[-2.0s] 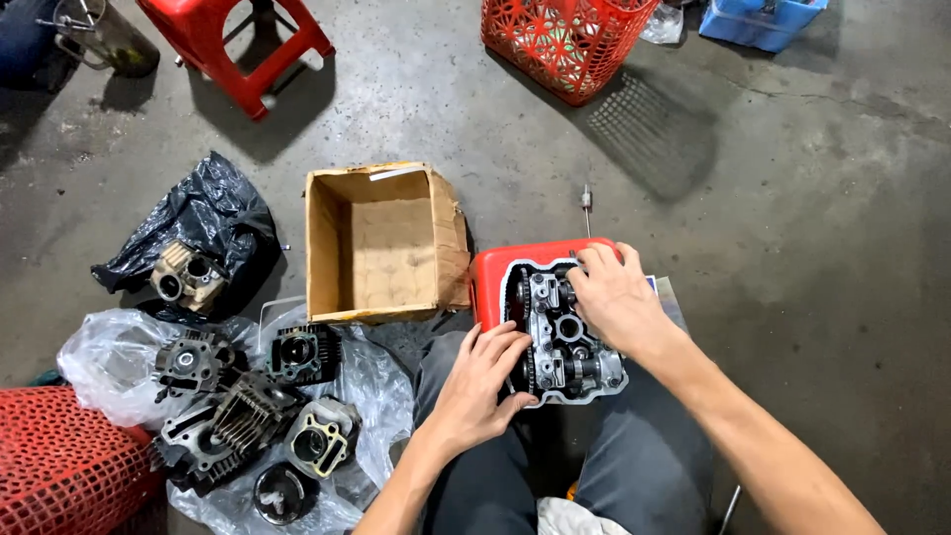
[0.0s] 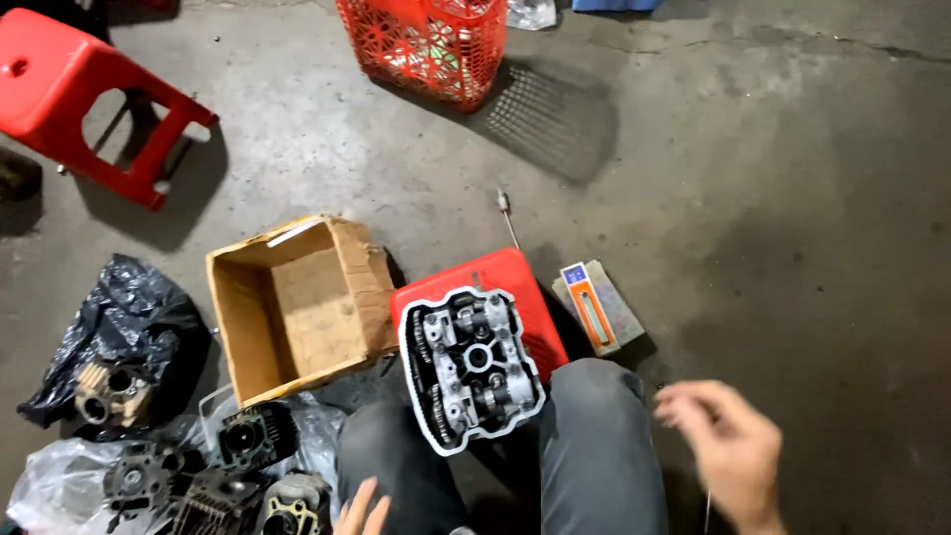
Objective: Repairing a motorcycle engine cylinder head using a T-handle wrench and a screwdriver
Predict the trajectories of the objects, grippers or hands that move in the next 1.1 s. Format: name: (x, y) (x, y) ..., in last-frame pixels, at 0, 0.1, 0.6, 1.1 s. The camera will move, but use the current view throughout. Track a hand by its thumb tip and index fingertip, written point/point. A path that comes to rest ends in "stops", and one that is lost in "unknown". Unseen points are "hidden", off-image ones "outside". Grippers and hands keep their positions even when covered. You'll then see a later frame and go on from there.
silver motorcycle cylinder head with camshafts: (473, 366) (473, 366) (473, 366) (454, 392)
right hand: (660, 416)/(654, 402) (682, 366)/(678, 354) (631, 349)/(625, 340) (523, 424)/(519, 394)

